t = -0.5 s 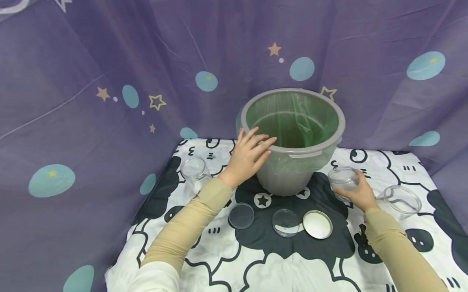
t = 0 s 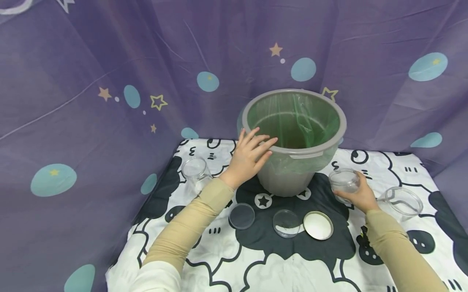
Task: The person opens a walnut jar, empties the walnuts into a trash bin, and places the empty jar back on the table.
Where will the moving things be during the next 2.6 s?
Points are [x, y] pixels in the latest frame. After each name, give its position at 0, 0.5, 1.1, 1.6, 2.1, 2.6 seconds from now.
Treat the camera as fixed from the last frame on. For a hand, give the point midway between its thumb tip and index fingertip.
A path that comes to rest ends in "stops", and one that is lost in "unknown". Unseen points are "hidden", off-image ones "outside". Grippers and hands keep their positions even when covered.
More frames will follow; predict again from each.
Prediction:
short clear plastic jar: [344, 184] [346, 186] [350, 189] stops
right hand: [341, 181] [343, 184] [348, 189] [351, 193] [351, 193] [350, 187]

